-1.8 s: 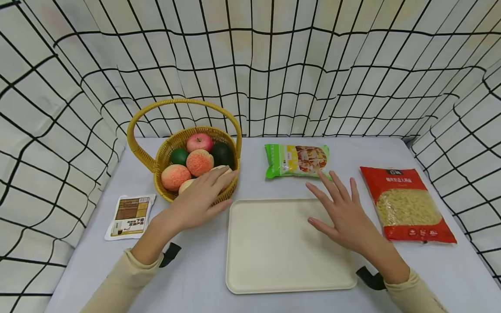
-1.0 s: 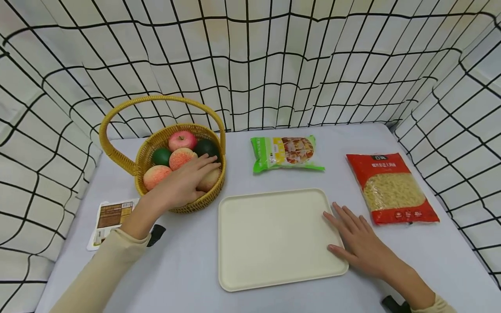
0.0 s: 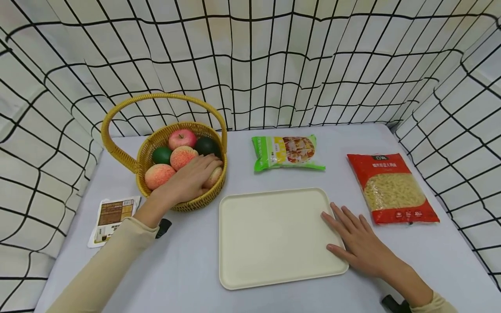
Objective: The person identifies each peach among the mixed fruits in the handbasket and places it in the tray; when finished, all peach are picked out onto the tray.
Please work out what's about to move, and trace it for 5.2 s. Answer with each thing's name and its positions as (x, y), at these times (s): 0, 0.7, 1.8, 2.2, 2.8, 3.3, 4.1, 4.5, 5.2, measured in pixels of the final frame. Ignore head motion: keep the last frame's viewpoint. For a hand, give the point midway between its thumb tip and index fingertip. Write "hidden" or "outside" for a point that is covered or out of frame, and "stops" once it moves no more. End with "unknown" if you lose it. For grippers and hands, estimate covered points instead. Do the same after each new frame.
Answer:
large pale yellow peach: (211, 176) (207, 161) (259, 231) (257, 259) (270, 253) (276, 255) (272, 251) stops
left hand: (206, 174) (204, 161) (255, 231) (256, 259) (262, 254) (265, 255) (208, 168) (193, 154) (191, 163)

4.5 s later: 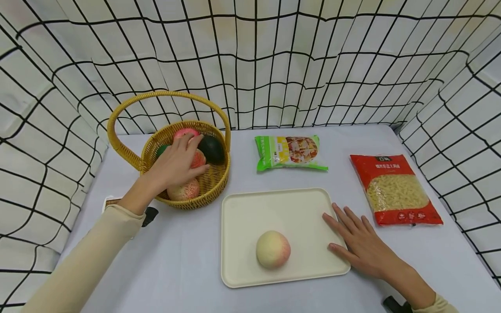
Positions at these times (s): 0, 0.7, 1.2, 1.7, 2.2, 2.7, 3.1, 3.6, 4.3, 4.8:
red and yellow peach: (194, 160) (195, 162) (195, 164) (198, 162) (211, 163) (240, 191) (248, 210) (248, 217) (241, 210) (241, 210)
left hand: (197, 152) (194, 161) (196, 164) (195, 158) (209, 162) (238, 191) (246, 209) (246, 216) (243, 207) (185, 176)

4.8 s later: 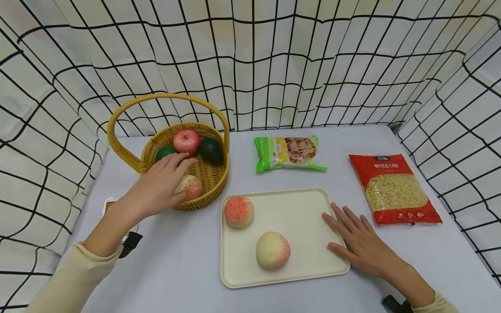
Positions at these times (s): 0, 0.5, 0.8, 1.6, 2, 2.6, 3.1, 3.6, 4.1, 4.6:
cream peach with pink speckles: (186, 188) (189, 188) (190, 187) (206, 174) (256, 187) (310, 208) (304, 206) (299, 201) (294, 196) (294, 196)
left hand: (184, 177) (191, 187) (194, 189) (209, 176) (258, 192) (308, 213) (307, 212) (304, 209) (248, 178) (174, 169)

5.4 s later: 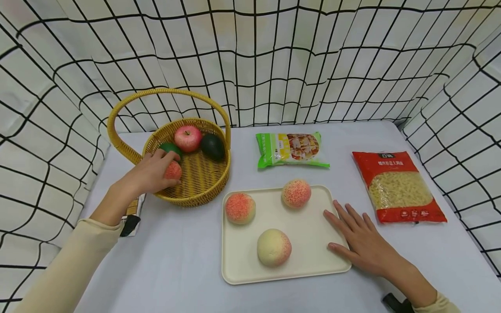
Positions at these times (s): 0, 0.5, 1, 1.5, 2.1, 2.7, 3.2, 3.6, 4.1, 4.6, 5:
pink speckled peach: (168, 171) (173, 176) (172, 171) (179, 168) (191, 166) (206, 170) (222, 177) (245, 185) (280, 201) (303, 218) (320, 232)
left hand: (172, 171) (177, 178) (176, 172) (183, 169) (194, 166) (207, 170) (224, 177) (248, 186) (282, 203) (306, 220) (322, 236)

